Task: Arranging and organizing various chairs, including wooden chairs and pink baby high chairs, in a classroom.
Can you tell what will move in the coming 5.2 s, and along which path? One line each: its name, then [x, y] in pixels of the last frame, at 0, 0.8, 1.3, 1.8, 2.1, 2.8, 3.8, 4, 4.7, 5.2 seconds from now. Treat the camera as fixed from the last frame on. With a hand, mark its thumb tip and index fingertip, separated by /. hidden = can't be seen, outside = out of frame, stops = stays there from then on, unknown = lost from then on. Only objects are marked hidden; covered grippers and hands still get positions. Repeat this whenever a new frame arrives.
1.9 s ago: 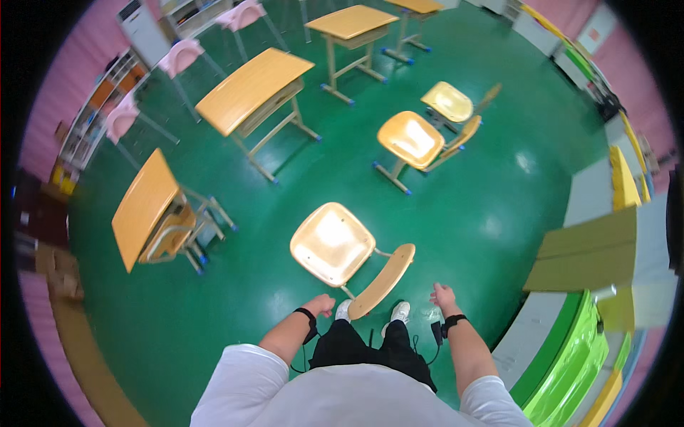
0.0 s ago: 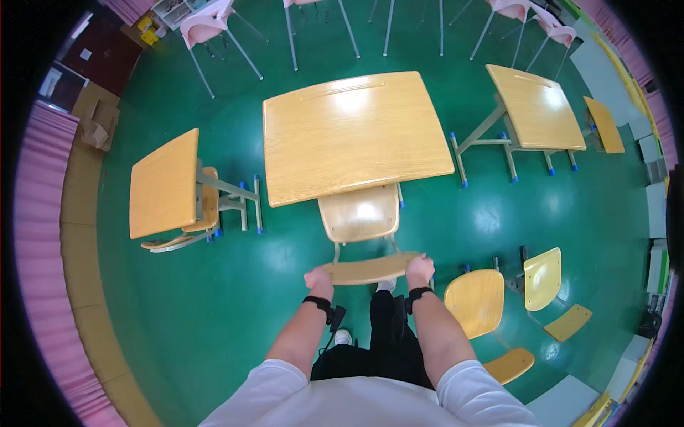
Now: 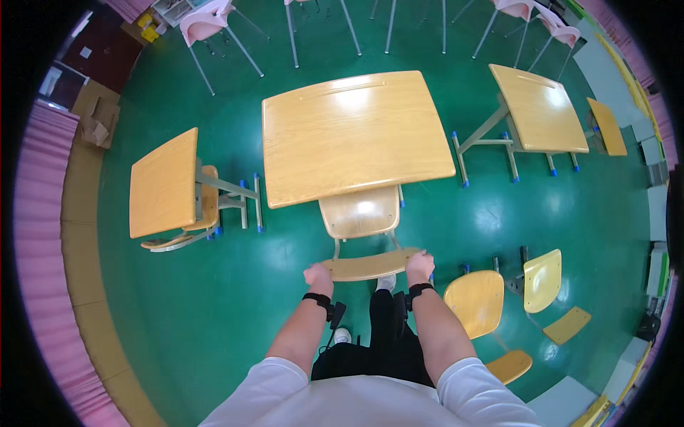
light wooden chair: [361, 222] [364, 184] stops
orange wooden chair: [481, 316] [481, 316] [481, 316] [481, 316] [476, 316] [493, 293] [525, 286] [527, 284] [525, 287] [529, 253]
pale yellow chair: [548, 292] [548, 292] [548, 292] [548, 292] [548, 292] [541, 291] [575, 258] [586, 241] stops
left hand: [312, 268]/[315, 272] [310, 286]/[315, 286] [351, 370]/[353, 370] [458, 373]/[446, 373] [471, 363]/[457, 358] [484, 345]/[477, 340] [528, 333]/[522, 329] [530, 331]/[524, 327] [527, 334]/[522, 330] [540, 297]/[534, 294]
right hand: [422, 253]/[419, 260] [443, 267]/[436, 273] [445, 409]/[438, 408] [499, 417]/[494, 416] [520, 402]/[515, 400] [554, 329]/[550, 327] [597, 285]/[590, 283] [577, 301]/[569, 305] [552, 318]/[549, 322] [563, 286]/[560, 290]

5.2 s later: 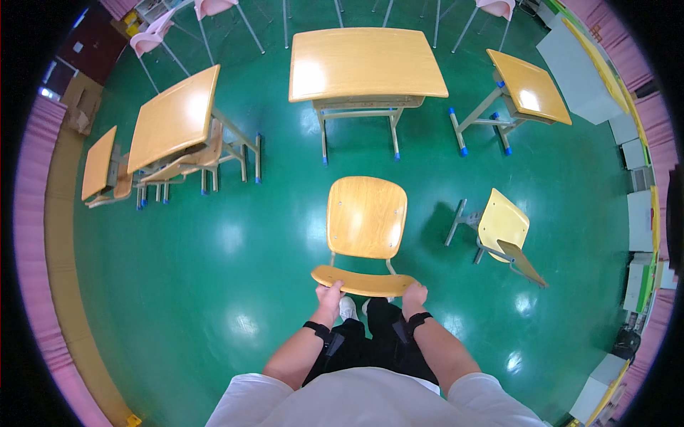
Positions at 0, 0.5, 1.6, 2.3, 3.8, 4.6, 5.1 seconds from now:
orange wooden chair: [366, 231] [370, 153] [357, 103] stops
pale yellow chair: [504, 233] [504, 233] [504, 233] [505, 230] [509, 143] hidden hidden
left hand: [343, 282]/[338, 276] [348, 173]/[344, 173] [377, 257]/[372, 261] [507, 243]/[505, 246] [524, 128]/[517, 128] [565, 62]/[563, 62] [542, 33]/[539, 33]
right hand: [417, 282]/[418, 287] [421, 176]/[421, 184] [489, 320]/[484, 320] [534, 283]/[524, 284] [581, 142]/[575, 145] [595, 107]/[593, 108] [556, 40]/[554, 41]

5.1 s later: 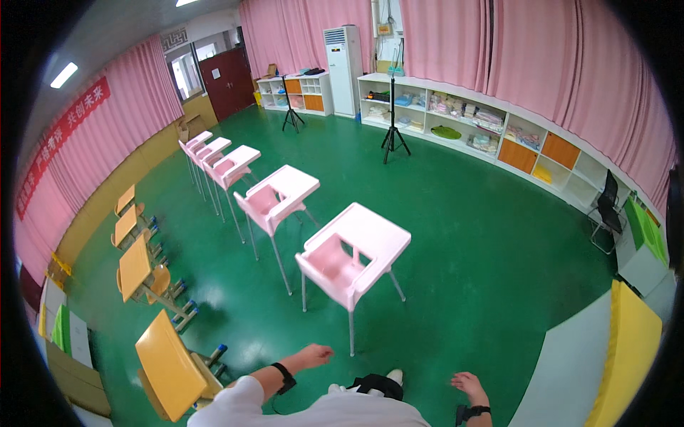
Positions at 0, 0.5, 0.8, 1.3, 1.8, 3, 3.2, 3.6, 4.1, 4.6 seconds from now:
black tripod stand: [392, 123] [392, 123] [392, 123] [392, 123] [392, 123] [380, 115] [379, 111] [382, 109] [405, 139] [421, 173]
left hand: [331, 359]/[333, 356] [446, 277]/[445, 278] [408, 294]/[405, 293] [445, 165]/[444, 168] [429, 179]/[430, 182] [444, 140]/[446, 141] [449, 134]/[450, 137] [465, 136]/[464, 138] [459, 141]/[457, 143] [470, 151]/[469, 154]
right hand: [460, 378]/[456, 377] [531, 287]/[527, 289] [518, 222]/[515, 225] [510, 172]/[509, 176] [473, 129]/[473, 132] [378, 98]/[379, 98] [382, 93]/[382, 94] [383, 90]/[384, 92] [407, 114]/[405, 115] [429, 151]/[425, 153]

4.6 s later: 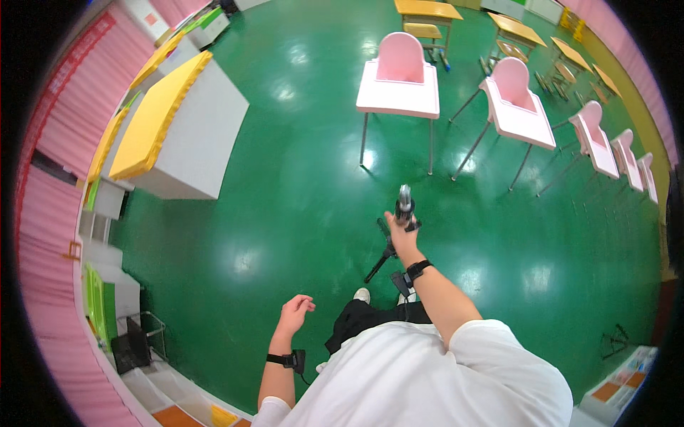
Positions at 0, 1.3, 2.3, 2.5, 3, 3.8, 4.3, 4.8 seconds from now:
black tripod stand: [618, 342] [618, 342] [618, 342] [618, 342] [618, 342] hidden hidden [653, 239]
left hand: [307, 301]/[310, 300] [486, 294]/[481, 295] [609, 331]/[606, 331] [617, 318]/[615, 319] [637, 315]/[635, 316] [639, 302]/[637, 302] [641, 301]/[639, 302] [644, 298]/[642, 300]
right hand: [387, 215]/[395, 209] [505, 401]/[503, 398] [576, 417]/[574, 416] [602, 394]/[600, 394] [633, 362]/[630, 365] unknown

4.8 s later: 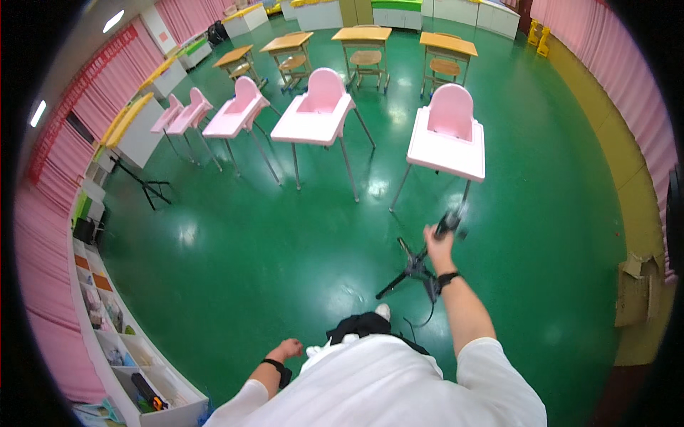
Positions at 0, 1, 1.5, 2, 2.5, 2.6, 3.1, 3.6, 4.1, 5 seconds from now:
left hand: [299, 348]/[298, 351] [383, 309]/[380, 312] [447, 286]/[444, 289] [495, 177]/[491, 184] [494, 164]/[494, 170] [492, 154]/[493, 159] [473, 89]/[473, 92] [468, 73]/[469, 76] [447, 48]/[447, 50] [439, 49]/[442, 50]
right hand: [427, 226]/[431, 233] [522, 335]/[519, 339] [559, 263]/[557, 265] [568, 214]/[567, 217] [544, 138]/[543, 140] [540, 130]/[539, 133] [538, 108]/[537, 110] [509, 71]/[509, 72] [492, 56]/[492, 58] [430, 33]/[430, 35]

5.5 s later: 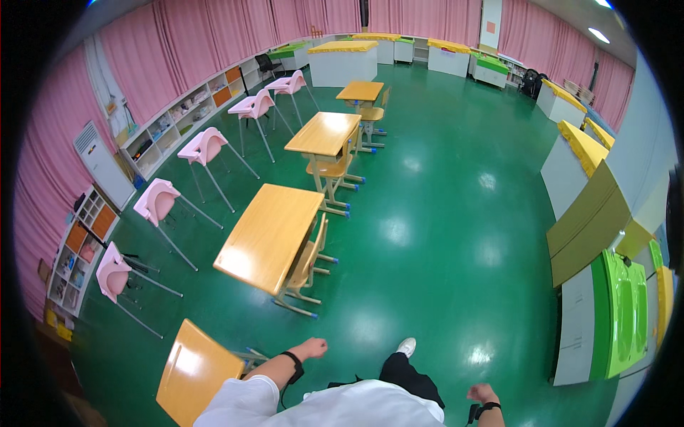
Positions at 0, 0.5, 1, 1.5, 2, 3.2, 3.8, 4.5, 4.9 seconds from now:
pale yellow chair: [373, 111] [373, 111] [373, 111] [373, 111] [373, 111] [373, 111] [393, 112] [391, 117] [392, 121]
left hand: [325, 349]/[324, 351] [337, 327]/[338, 333] [375, 184]/[372, 188] [375, 172]/[375, 177] [383, 140]/[383, 143] [388, 112]/[388, 116] [389, 108]/[391, 112] [392, 109]/[393, 115] [400, 117]/[401, 123]
right hand: [475, 386]/[470, 387] [477, 262]/[475, 265] [491, 225]/[488, 229] [465, 152]/[464, 155] [443, 119]/[442, 121] [399, 89]/[399, 92] [385, 92]/[385, 94] [395, 98]/[395, 100] [404, 100]/[404, 102]

